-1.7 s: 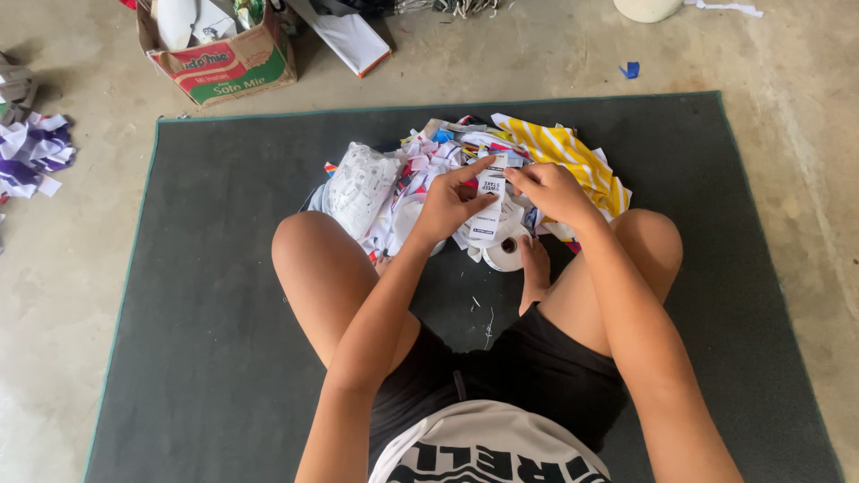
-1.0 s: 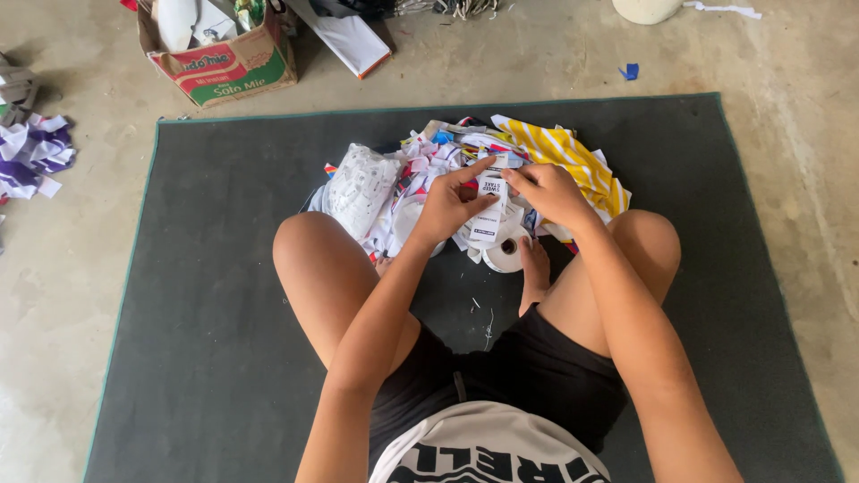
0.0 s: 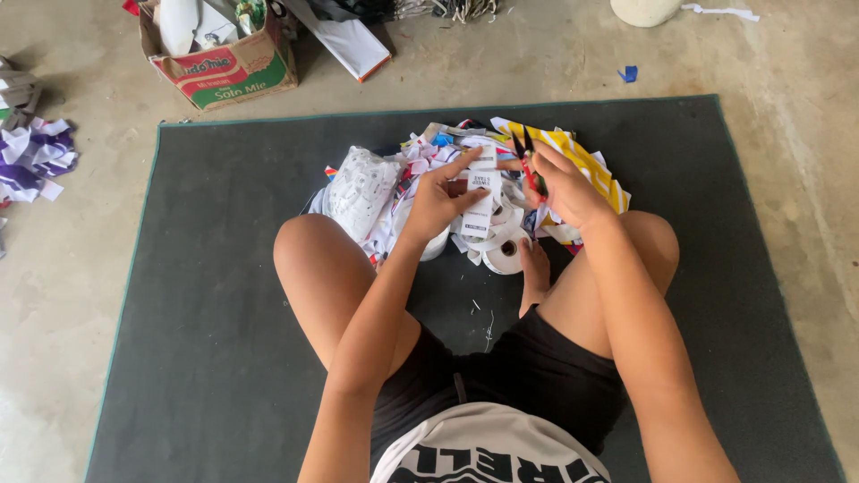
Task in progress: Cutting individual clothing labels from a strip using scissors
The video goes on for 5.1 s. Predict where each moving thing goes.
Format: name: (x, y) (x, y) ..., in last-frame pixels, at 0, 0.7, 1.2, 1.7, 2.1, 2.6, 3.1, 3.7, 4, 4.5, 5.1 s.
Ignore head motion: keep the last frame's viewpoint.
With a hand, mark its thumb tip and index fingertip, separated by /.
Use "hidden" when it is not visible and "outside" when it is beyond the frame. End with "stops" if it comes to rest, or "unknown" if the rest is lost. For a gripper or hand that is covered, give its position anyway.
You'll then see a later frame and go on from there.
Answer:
white printed label strip: (481, 199) (556, 157) (554, 179) (536, 186) (505, 185) (513, 209) (527, 195) (498, 218) (486, 200) (478, 190) (484, 195)
red-handled thread scissors: (528, 158) (663, 128) (651, 129) (623, 134) (553, 167) (573, 151) (595, 140) (544, 166) (549, 167) (539, 162) (522, 157)
left hand: (481, 193)/(477, 150) (471, 214)/(485, 193) (436, 203)/(441, 192) (465, 192)/(462, 174) (507, 198)/(486, 141) (510, 213)/(512, 165) (516, 235)/(532, 206) (496, 213)/(504, 181) (487, 204)/(485, 158) (480, 195)/(478, 149) (486, 201)/(487, 152)
right hand: (530, 154)/(516, 139) (619, 123)/(618, 96) (603, 130)/(605, 101) (578, 141)/(573, 114) (523, 186)/(503, 169) (541, 165)/(520, 148) (559, 145)/(541, 129) (534, 179)/(537, 166) (538, 177)/(534, 172) (543, 179)/(544, 168) (532, 157)/(533, 183)

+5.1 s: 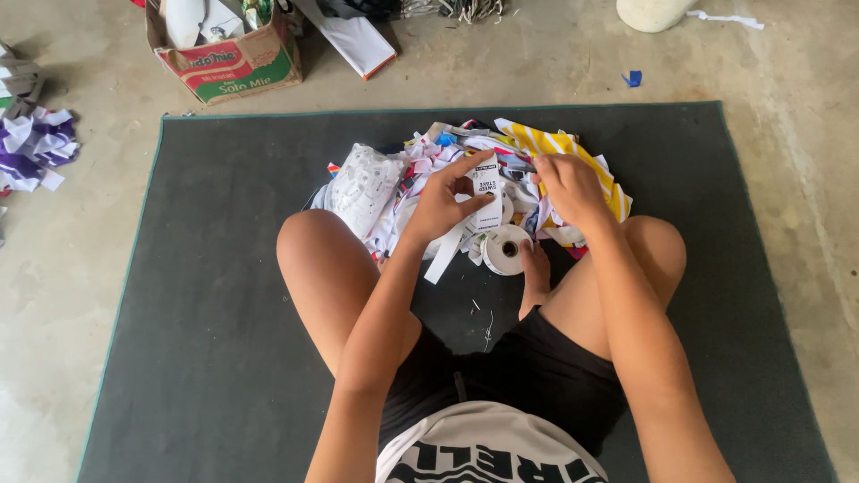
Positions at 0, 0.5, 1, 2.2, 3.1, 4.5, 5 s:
white printed label strip: (487, 193) (492, 198) (491, 197) (493, 199) (495, 204) (499, 210) (527, 195)
red-handled thread scissors: (526, 157) (516, 165) hidden hidden hidden (528, 165) (621, 129)
left hand: (489, 199)/(492, 151) (496, 203)/(498, 155) (495, 204)/(498, 156) (497, 205)/(499, 157) (498, 206)/(501, 159) (504, 214)/(510, 166) (467, 205)/(470, 175)
right hand: (536, 156)/(536, 183) (519, 169)/(526, 188) (515, 169)/(524, 187) (513, 170)/(524, 189) (511, 171)/(525, 190) (512, 181)/(514, 161) (586, 137)/(600, 124)

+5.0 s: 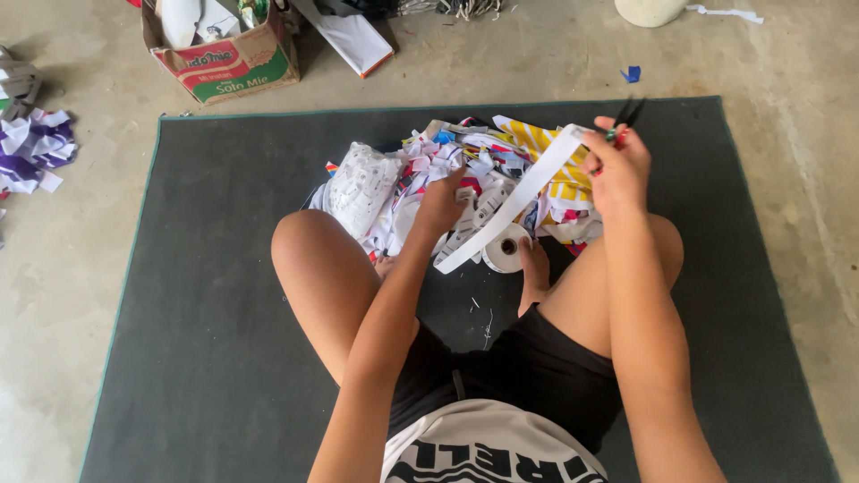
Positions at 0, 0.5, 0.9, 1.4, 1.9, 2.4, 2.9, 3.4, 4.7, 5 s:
white printed label strip: (526, 192) (544, 190) (528, 198) (481, 186) (468, 180) (485, 189) (483, 198) (478, 202) (485, 203) (480, 193)
red-handled thread scissors: (620, 125) (636, 124) (569, 140) (517, 179) (515, 162) (520, 175) (508, 184) (510, 187) (526, 172) (520, 173)
left hand: (466, 203)/(468, 172) (428, 225)/(417, 205) (511, 220)/(505, 155) (488, 185)/(476, 144) (470, 183)/(461, 138) (493, 199)/(494, 154) (491, 191)/(495, 176) (492, 195)/(496, 182) (493, 195)/(497, 168) (491, 186)/(489, 161)
right hand: (584, 133)/(598, 120) (597, 132)/(610, 118) (542, 155)/(553, 138) (496, 206)/(498, 158) (516, 167)/(516, 180) (527, 154)/(526, 187) (516, 161)/(519, 196) (517, 163)/(527, 202) (545, 151)/(536, 189) (509, 188)/(527, 186)

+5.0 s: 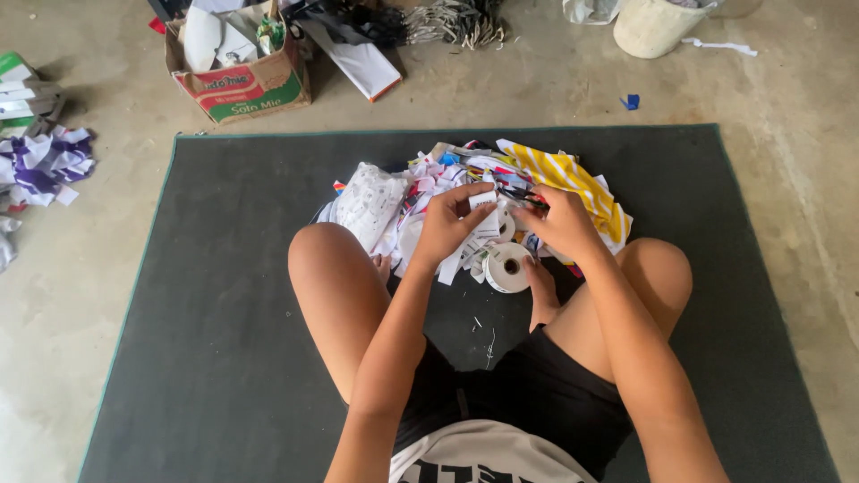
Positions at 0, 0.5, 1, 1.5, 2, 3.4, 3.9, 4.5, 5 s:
white printed label strip: (483, 215) (492, 223) (498, 232) (499, 223) stops
left hand: (494, 207)/(492, 184) (503, 214)/(504, 191) (506, 220)/(511, 199) (509, 214)/(512, 189) (506, 218)/(508, 187) stops
right hand: (511, 210)/(529, 209) (526, 205)/(544, 212) stops

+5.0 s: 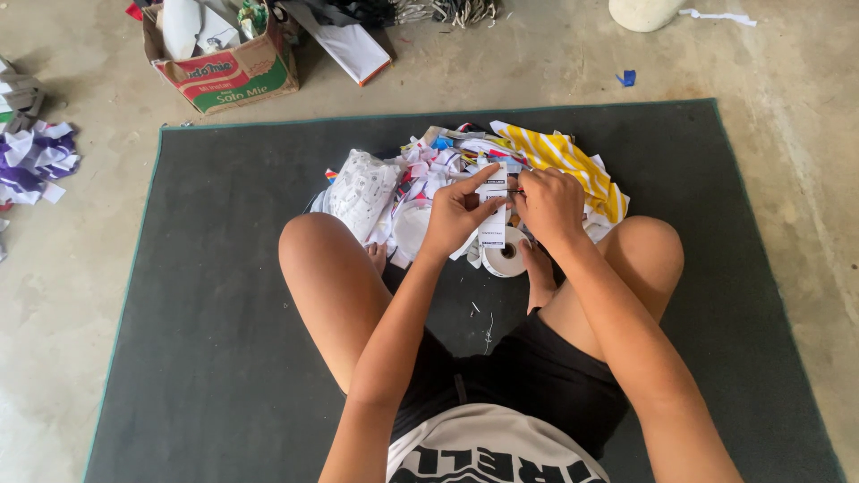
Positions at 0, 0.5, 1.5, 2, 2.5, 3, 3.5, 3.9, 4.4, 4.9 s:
white printed label strip: (493, 207) (493, 206) (493, 206) (494, 207) (495, 208) (487, 199) (531, 202) (581, 185) (582, 170) (565, 178)
red-handled thread scissors: (515, 190) (516, 191) (515, 191) (514, 189) (514, 190) (541, 166) (598, 151) (665, 128) (646, 139) (631, 140)
left hand: (501, 202)/(496, 166) (500, 202)/(497, 166) (501, 203)/(497, 166) (503, 203)/(499, 167) (503, 204)/(500, 168) (493, 197)/(488, 158) (527, 245)/(532, 214) (533, 294)/(548, 265) (444, 242)/(447, 232) (448, 218)/(448, 201)
right hand: (520, 193)/(528, 196) (520, 195)/(526, 193) (521, 194)/(526, 193) (520, 197)/(525, 192) (519, 197)/(524, 193) (524, 166)/(544, 182) (568, 145)/(536, 147) (640, 106)/(611, 111) (609, 127)/(591, 129) (589, 143)/(574, 141)

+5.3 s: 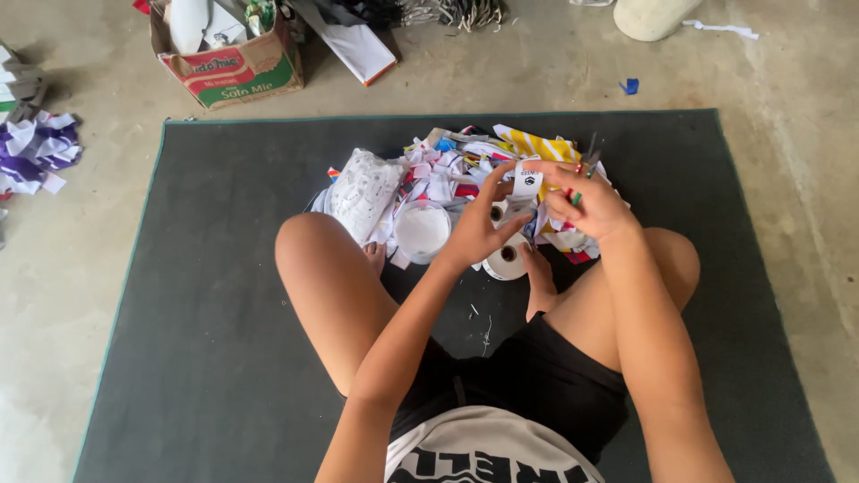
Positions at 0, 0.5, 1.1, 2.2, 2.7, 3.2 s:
white printed label strip: (526, 184) (553, 198) (485, 209) (500, 219) stops
red-handled thread scissors: (587, 166) (632, 158) (564, 175) (524, 197) stops
left hand: (527, 219)/(513, 161) (539, 240)/(551, 228) (487, 194)/(488, 169) (508, 213)/(510, 181) stops
right hand: (554, 168)/(526, 161) (598, 145)/(576, 127) (536, 183)/(538, 183) (528, 201)/(537, 202) stops

